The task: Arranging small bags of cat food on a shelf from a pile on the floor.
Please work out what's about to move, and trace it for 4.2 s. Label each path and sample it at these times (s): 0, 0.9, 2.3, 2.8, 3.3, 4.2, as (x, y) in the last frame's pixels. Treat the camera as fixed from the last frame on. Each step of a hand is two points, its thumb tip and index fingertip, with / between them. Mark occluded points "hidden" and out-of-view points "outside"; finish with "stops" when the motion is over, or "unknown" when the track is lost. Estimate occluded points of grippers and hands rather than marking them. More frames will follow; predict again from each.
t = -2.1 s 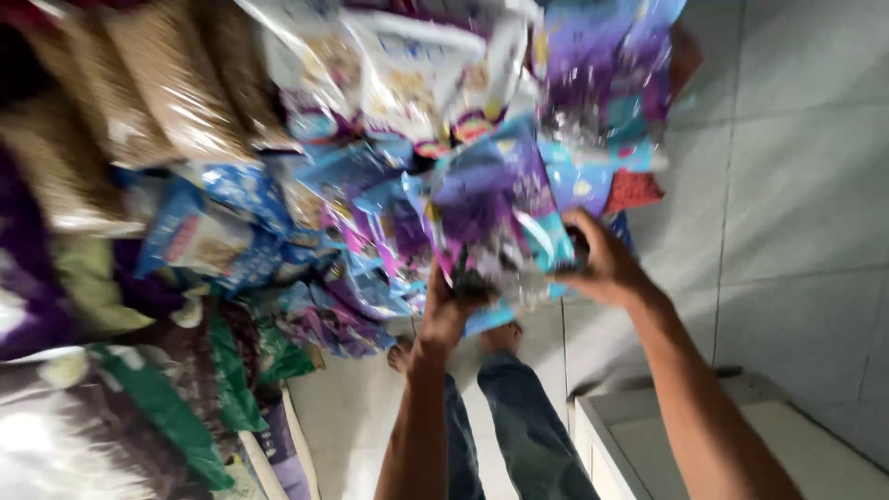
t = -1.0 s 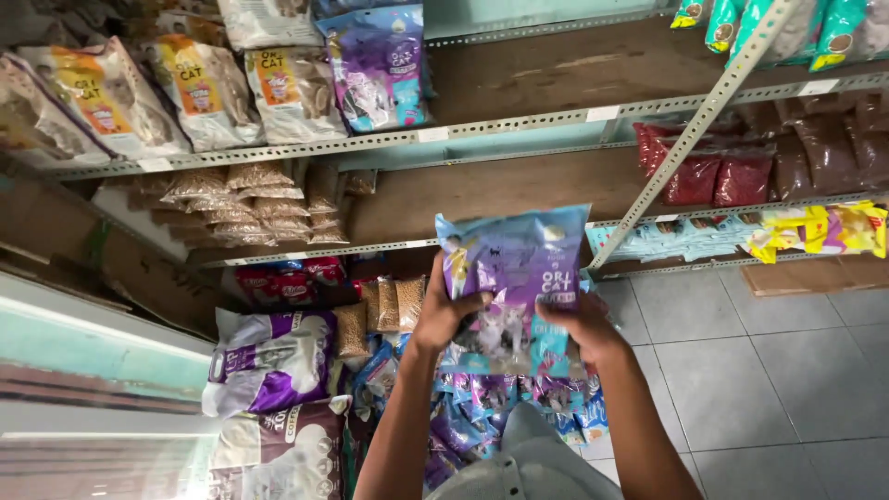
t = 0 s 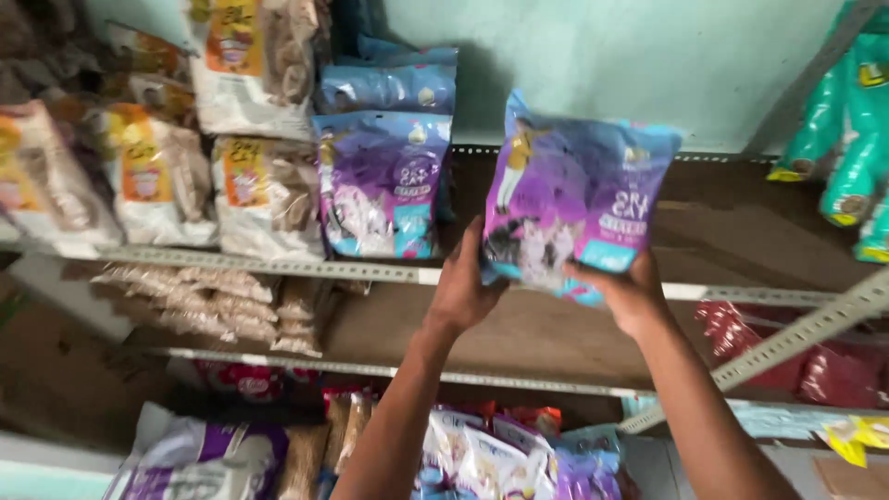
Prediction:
blue and purple Ori Cat kitten food bag: (572, 206) (514, 113) (500, 128) stops
left hand: (506, 281)/(483, 216) (481, 164)/(478, 135) (477, 185)/(487, 163) (545, 270)/(543, 254) outside outside
right hand: (557, 265)/(588, 234) (510, 145)/(534, 123) (521, 206)/(520, 168) (545, 266)/(551, 241) outside outside

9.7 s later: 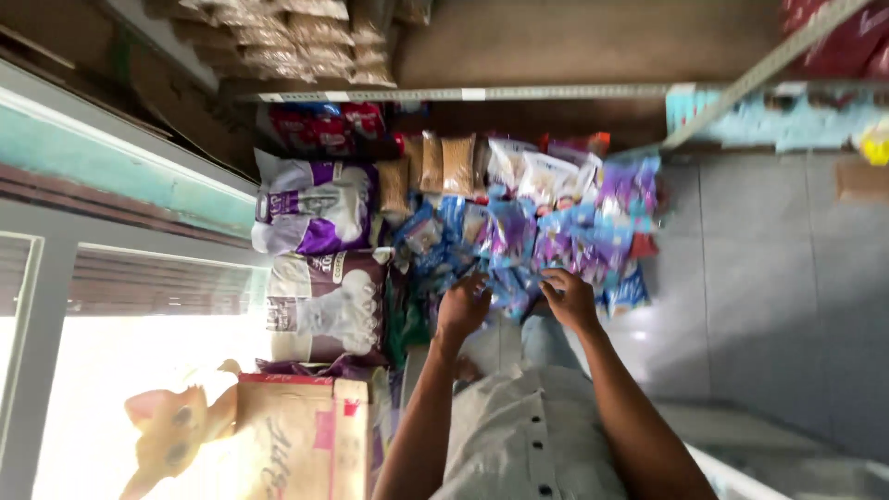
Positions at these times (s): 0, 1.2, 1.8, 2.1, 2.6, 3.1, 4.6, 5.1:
blue and purple Ori Cat kitten food bag: (508, 232) (510, 220) (512, 223) (523, 228) (550, 225) (556, 215) outside outside
left hand: (487, 291)/(487, 278) (515, 246)/(490, 224) (516, 242)/(508, 228) (520, 247)/(512, 229) (527, 238)/(510, 199) (548, 221)/(514, 169) outside outside
right hand: (541, 284)/(541, 271) (517, 242)/(531, 225) (523, 249)/(532, 240) (537, 245)/(542, 231) (599, 217)/(592, 217) (600, 216)/(614, 185) outside outside

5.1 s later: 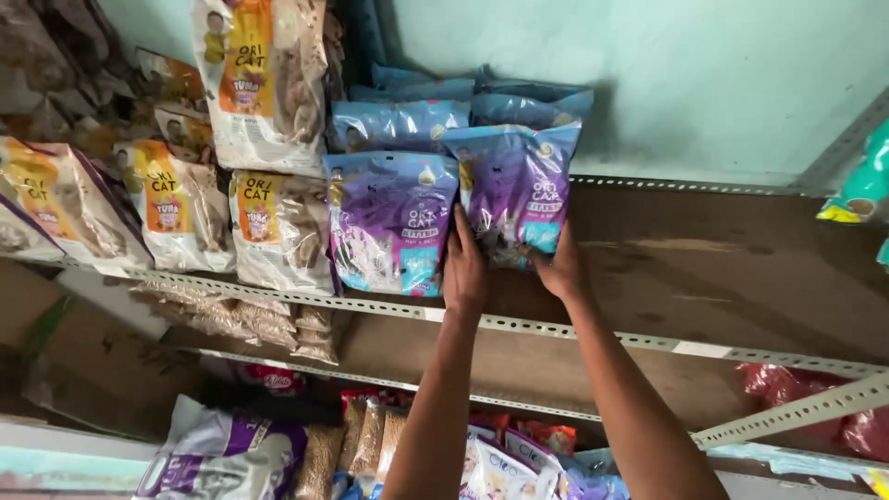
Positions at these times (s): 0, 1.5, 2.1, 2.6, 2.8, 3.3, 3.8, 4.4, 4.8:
blue and purple Ori Cat kitten food bag: (511, 192) (519, 189) (498, 235) stops
left hand: (474, 256)/(453, 211) (514, 282)/(488, 229) (511, 363)/(499, 348) outside outside outside outside outside outside
right hand: (520, 245)/(555, 214) (519, 259)/(552, 223) (526, 375)/(525, 316) outside outside outside outside outside outside

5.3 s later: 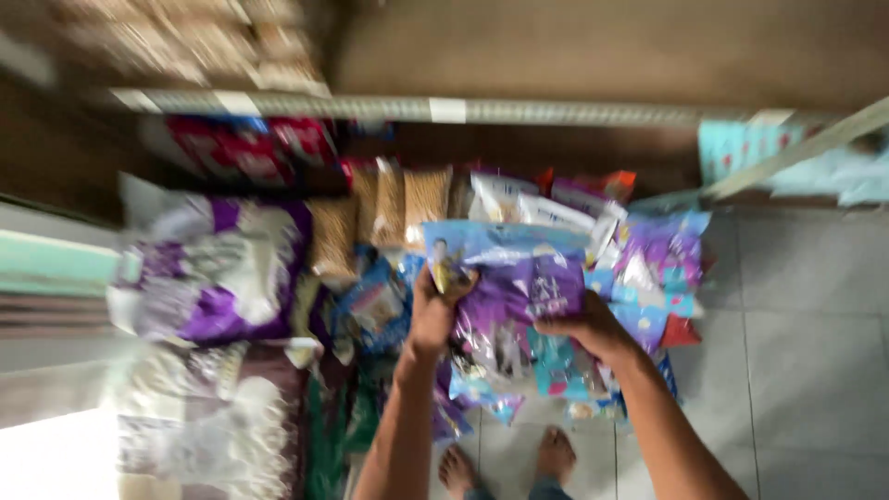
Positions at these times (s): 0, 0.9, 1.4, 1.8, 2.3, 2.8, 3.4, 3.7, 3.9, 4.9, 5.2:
blue and purple Ori Cat kitten food bag: (511, 306) hidden hidden hidden outside outside outside outside outside hidden hidden

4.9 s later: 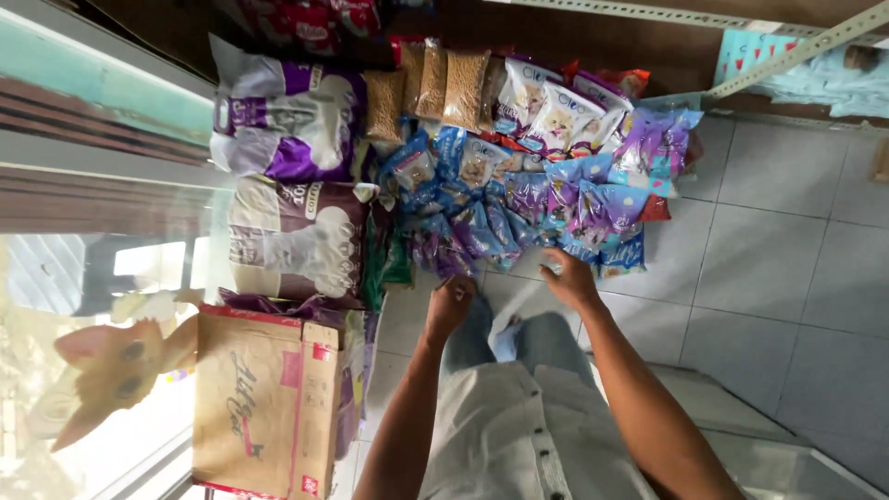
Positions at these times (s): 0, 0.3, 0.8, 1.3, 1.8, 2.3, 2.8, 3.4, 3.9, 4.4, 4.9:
blue and purple Ori Cat kitten food bag: (469, 233) (469, 233) (467, 233) (461, 234) (474, 233) (494, 236) (502, 231) (500, 218) (499, 220) (556, 223) (622, 65)
left hand: (470, 291)/(473, 282) (475, 273)/(473, 261) (459, 242)/(458, 231) (454, 244)/(451, 231) (458, 242)/(452, 222) (482, 250)/(479, 219) (494, 252)/(489, 229) (488, 239)/(481, 220) (489, 247)/(479, 217) (525, 266)/(520, 222) (597, 141)/(565, 79)
right hand: (540, 269)/(543, 252) (521, 253)/(522, 241) (467, 243)/(481, 222) (464, 237)/(469, 221) (476, 234)/(481, 229) (493, 238)/(493, 237) (507, 224)/(514, 210) (504, 244)/(512, 223) (501, 255)/(515, 226) (550, 255)/(565, 233) (617, 124)/(636, 85)

